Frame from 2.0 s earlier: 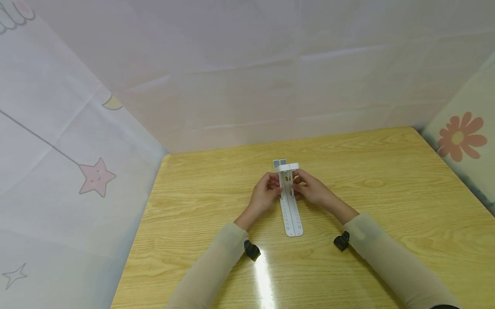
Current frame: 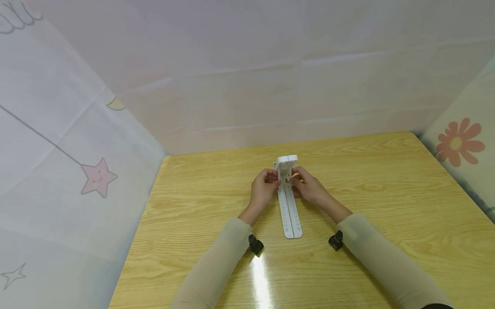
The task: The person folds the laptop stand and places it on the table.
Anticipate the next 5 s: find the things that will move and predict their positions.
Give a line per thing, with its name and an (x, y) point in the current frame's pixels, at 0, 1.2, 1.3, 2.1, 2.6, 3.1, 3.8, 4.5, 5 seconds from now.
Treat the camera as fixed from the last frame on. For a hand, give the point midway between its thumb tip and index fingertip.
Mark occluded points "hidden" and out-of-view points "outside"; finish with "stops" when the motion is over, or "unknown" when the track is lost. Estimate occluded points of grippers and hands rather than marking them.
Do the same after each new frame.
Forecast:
left hand: (273, 178) (270, 172) (271, 172) (272, 175) (273, 178) (274, 181) (274, 184) (273, 188) (273, 191)
right hand: (284, 176) (283, 172) (282, 171) (283, 175) (283, 177) (284, 180) (285, 183) (285, 185) (284, 187)

